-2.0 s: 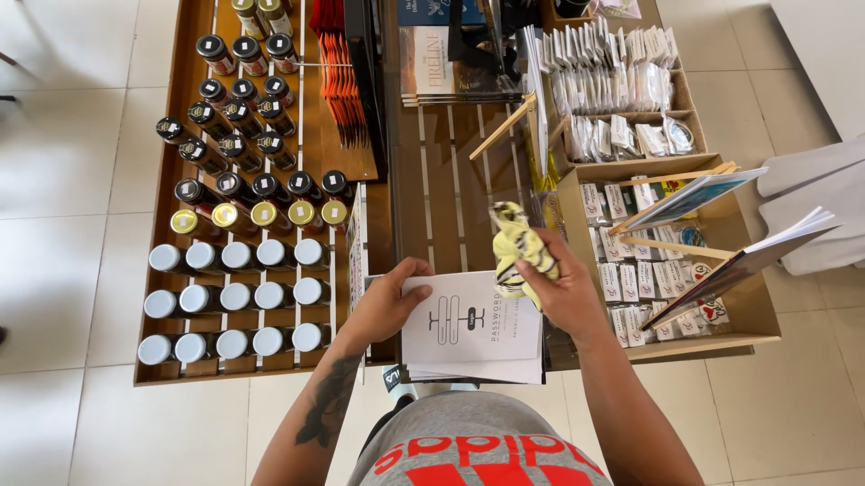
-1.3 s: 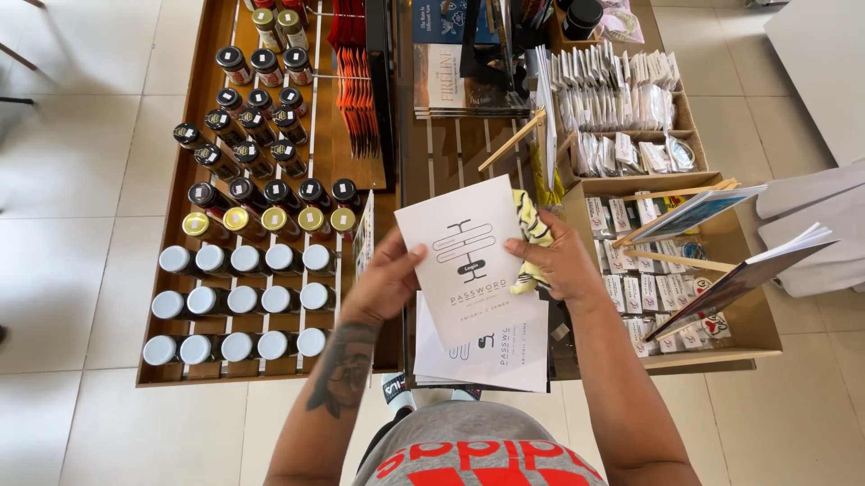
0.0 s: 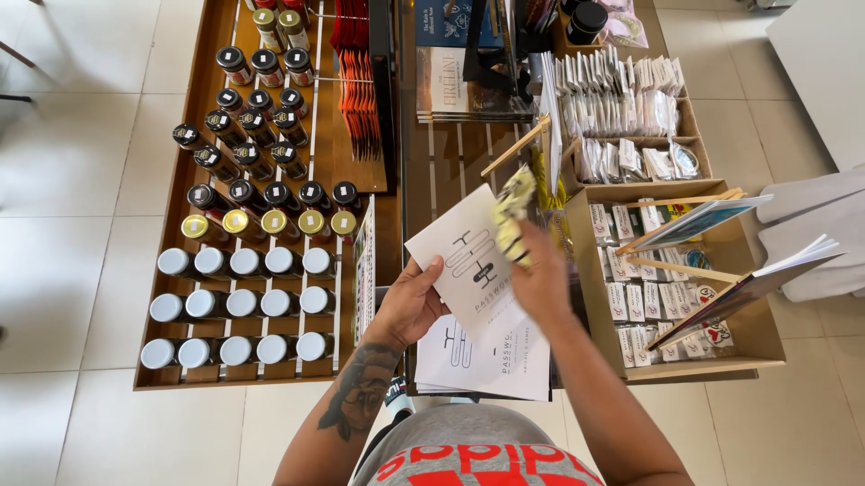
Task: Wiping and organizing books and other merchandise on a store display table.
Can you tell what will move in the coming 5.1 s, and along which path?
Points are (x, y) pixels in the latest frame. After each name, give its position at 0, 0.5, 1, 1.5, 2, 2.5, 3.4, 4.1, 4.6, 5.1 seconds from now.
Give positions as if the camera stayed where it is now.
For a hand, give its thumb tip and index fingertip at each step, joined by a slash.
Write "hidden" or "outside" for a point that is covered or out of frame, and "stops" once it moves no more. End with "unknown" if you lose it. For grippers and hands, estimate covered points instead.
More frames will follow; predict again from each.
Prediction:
white Password booklet: (469, 263) (433, 230) (460, 260) (458, 255) (457, 256) (474, 261) (471, 283) (483, 274) (477, 273) (454, 281)
yellow striped cloth: (512, 216) (503, 232) (529, 228) (532, 194) (490, 248) (487, 282) (491, 270) (455, 271) (462, 262) (498, 233)
left hand: (439, 260)/(451, 246) (399, 242)/(401, 220) (363, 243)/(413, 229) (416, 256)/(419, 231) (420, 256)/(421, 229) (434, 275)/(434, 248) (434, 284)/(435, 258) (431, 278)/(433, 252) (430, 277)/(429, 250) (423, 279)/(421, 251)
right hand: (507, 256)/(509, 217) (489, 257)/(501, 234) (524, 237)/(527, 218) (541, 238)/(534, 205) (496, 290)/(474, 250) (460, 329)/(448, 290) (521, 237)/(532, 204) (444, 307)/(456, 256) (455, 294)/(463, 244) (495, 260)/(497, 228)

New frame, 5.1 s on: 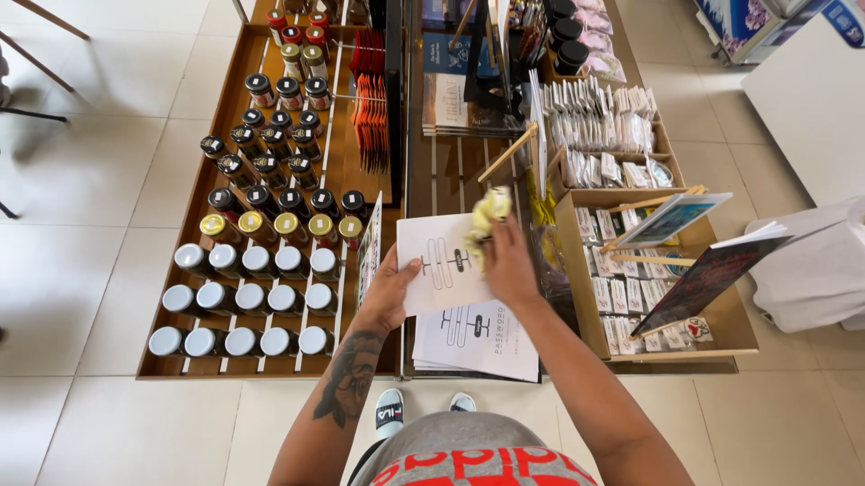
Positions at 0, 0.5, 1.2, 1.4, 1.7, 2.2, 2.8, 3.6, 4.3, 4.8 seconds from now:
white Password booklet: (447, 262) (423, 214) (427, 201) (428, 198) (430, 193) (427, 187) (437, 181) (434, 177) (433, 177) (457, 175)
yellow striped cloth: (488, 220) (517, 233) (490, 204) (489, 196) (492, 194) (494, 190) (502, 193) (508, 198) (507, 222) (501, 237)
small wooden easel with white booklet: (534, 134) (534, 134) (533, 129) (531, 128) (530, 129) (531, 128) (531, 126) (535, 130) (544, 152) (537, 166)
left hand: (420, 257)/(419, 235) (392, 209)/(389, 196) (397, 195)/(396, 190) (400, 199)/(398, 183) (397, 196)/(384, 170) (392, 192)/(379, 168) (402, 192)/(387, 169) (398, 194)/(383, 171) (397, 192)/(383, 171) (422, 197)/(407, 170)
right hand: (485, 245)/(488, 216) (522, 230)/(519, 215) (501, 183)/(508, 149) (497, 176)/(505, 138) (498, 175)/(509, 142) (503, 168)/(509, 142) (507, 170)/(509, 140) (519, 175)/(513, 144) (523, 199)/(518, 168) (515, 215)/(512, 181)

